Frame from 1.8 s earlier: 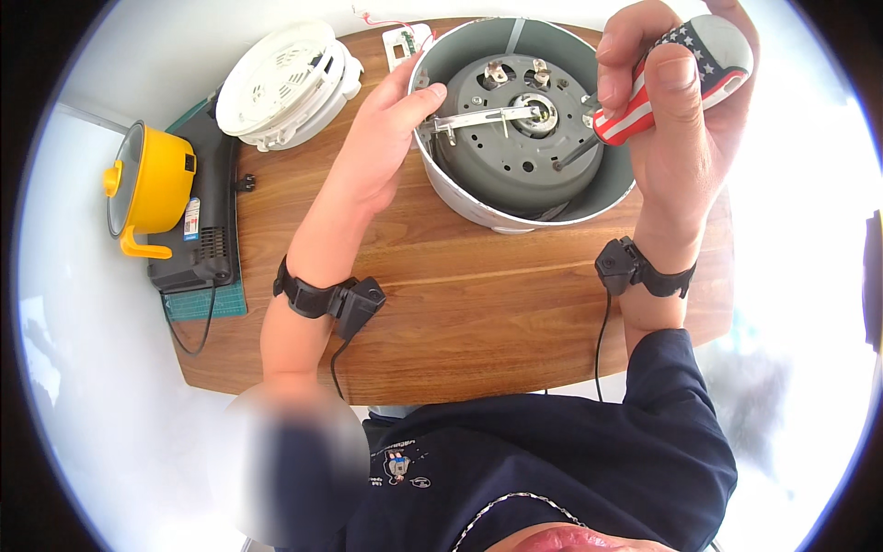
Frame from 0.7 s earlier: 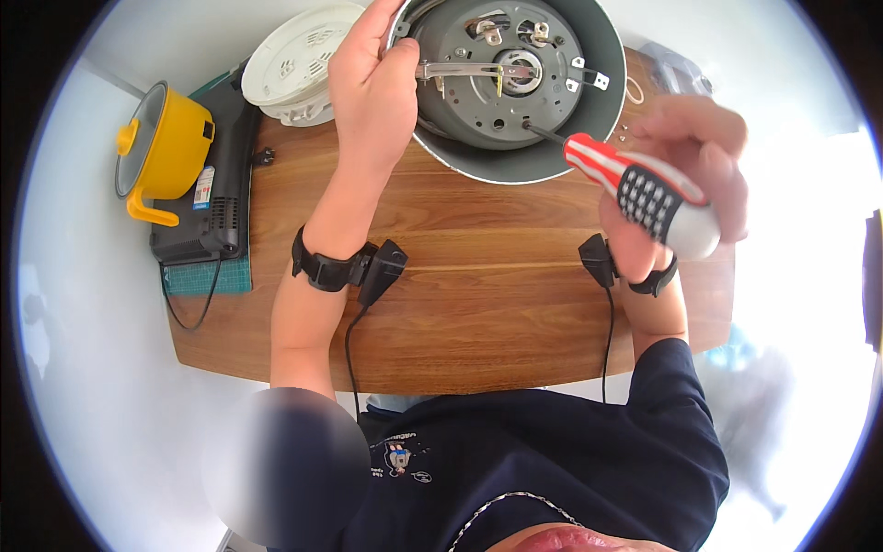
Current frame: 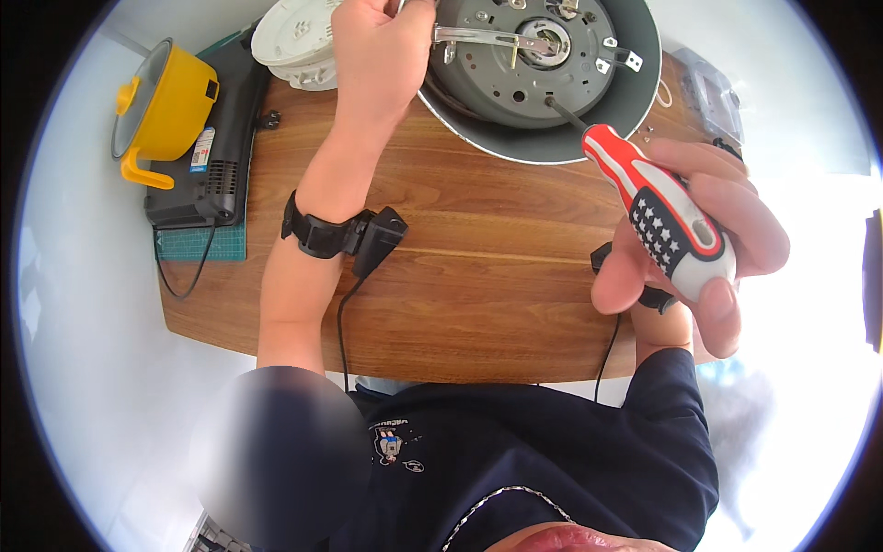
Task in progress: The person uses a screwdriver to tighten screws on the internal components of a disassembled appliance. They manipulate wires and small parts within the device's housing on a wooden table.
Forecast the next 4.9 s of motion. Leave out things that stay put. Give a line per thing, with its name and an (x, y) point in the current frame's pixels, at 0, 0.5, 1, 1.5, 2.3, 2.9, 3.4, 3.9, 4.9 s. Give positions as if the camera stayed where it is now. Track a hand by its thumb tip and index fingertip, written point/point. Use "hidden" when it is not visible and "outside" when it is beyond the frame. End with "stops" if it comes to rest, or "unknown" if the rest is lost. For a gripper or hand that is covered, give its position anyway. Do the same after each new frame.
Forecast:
round rice cooker housing: (531, 52) (532, 60) (522, 48) (520, 44) (538, 58) (541, 57) (541, 55) (530, 42) (522, 34)
stars-and-stripes screwdriver: (646, 197) (634, 205) (626, 181) (620, 166) (596, 178) (588, 208) (616, 183) (648, 147) (661, 111)
small metal screw: (549, 101) (547, 107) (543, 94) (552, 93) (562, 106) (536, 102) (539, 98) (558, 88) (563, 73)
left hand: (424, 7)/outside (423, 10)/outside (400, 11)/outside (399, 12)/outside (422, 13)/outside (431, 8)/outside (429, 7)/outside (413, 5)/outside (417, 9)/outside
right hand: (605, 303)/(697, 291) (620, 331)/(688, 327) (608, 297)/(672, 275) (621, 253)/(672, 229) (602, 406)/(608, 307) (584, 400)/(627, 339) (567, 305)/(651, 297) (629, 237)/(730, 187) (688, 193)/(740, 125)

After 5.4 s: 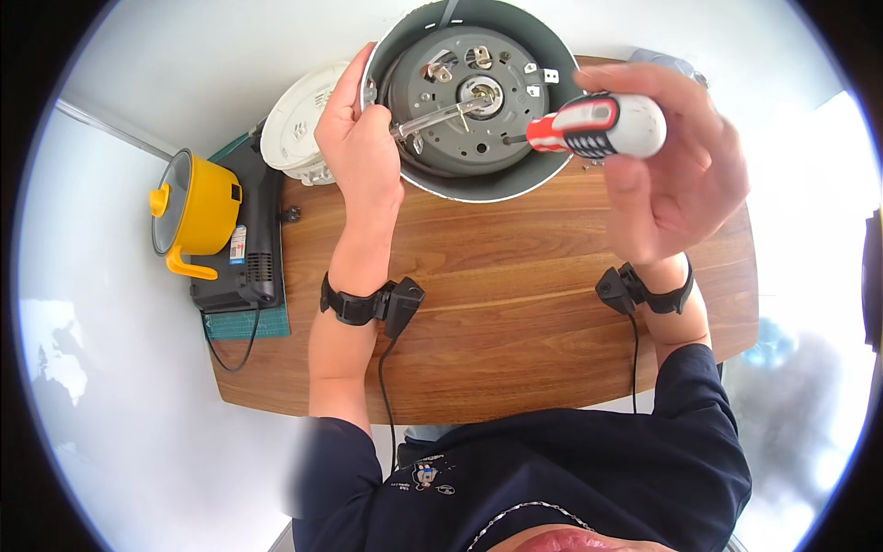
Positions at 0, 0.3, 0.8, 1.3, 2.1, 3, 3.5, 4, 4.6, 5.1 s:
right hand: (604, 179)/(637, 95) (597, 153)/(618, 111) (596, 159)/(611, 119) (600, 146)/(627, 89) (590, 161)/(623, 92) (592, 139)/(638, 76) (593, 141)/(638, 58) (579, 134)/(628, 40) (607, 132)/(639, 55) (590, 151)/(643, 53)

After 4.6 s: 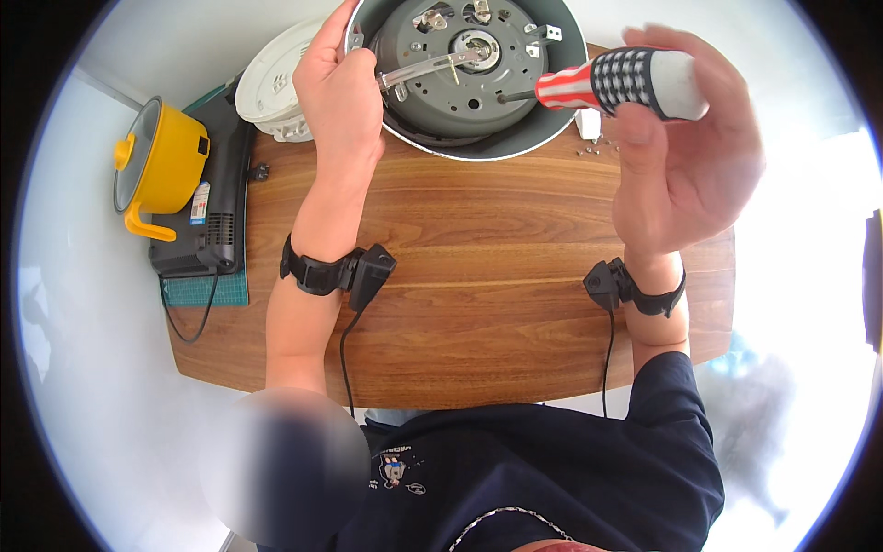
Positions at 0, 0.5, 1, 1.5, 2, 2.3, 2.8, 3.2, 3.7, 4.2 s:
stars-and-stripes screwdriver: (604, 86) (608, 85) (606, 101) (625, 117) (631, 119) (698, 156) (587, 139) (584, 143) (610, 128) (687, 136)
small metal screw: (501, 98) (500, 98) (498, 97) (503, 98) (502, 98) (502, 98) (502, 98) (507, 100) (548, 82) hidden
right hand: (637, 107)/(682, 39) (617, 123)/(686, 38) (623, 127)/(700, 26) (618, 159)/(688, 126) (651, 178)/(726, 122) (672, 183)/(735, 146) (506, 113)/(533, 112) (511, 109)/(525, 105) (563, 83)/(561, 78) (653, 101)/(652, 97)

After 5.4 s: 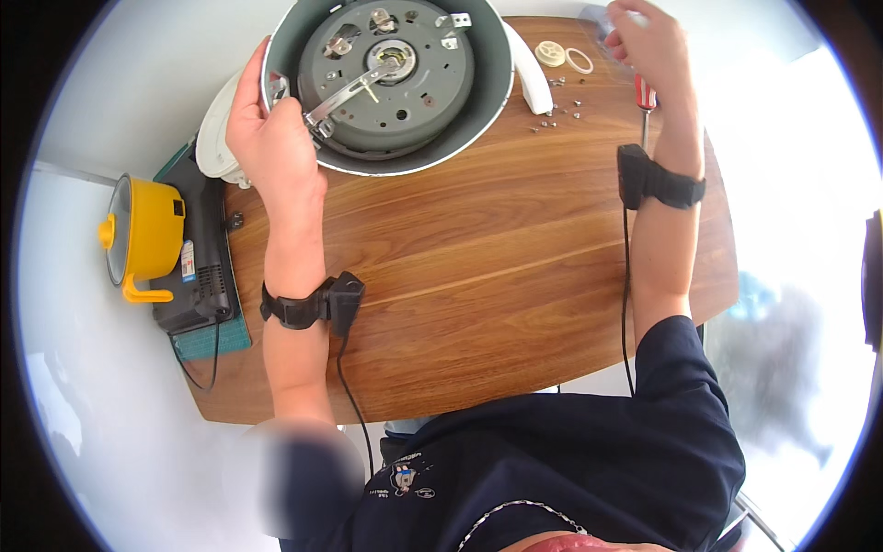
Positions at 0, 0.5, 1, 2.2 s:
round rice cooker housing: (389, 70) (406, 78) (424, 85) (427, 86)
stars-and-stripes screwdriver: (644, 87) (682, 80) (600, 86) (593, 94)
left hand: (294, 96)/(274, 39) (300, 97)/(291, 28) (313, 97)/(317, 21) (321, 86)/(320, 17)
right hand: (618, 9)/(614, 12) (737, 53)/(733, 59) (734, 150)/(686, 84) (716, 191)/(678, 95)

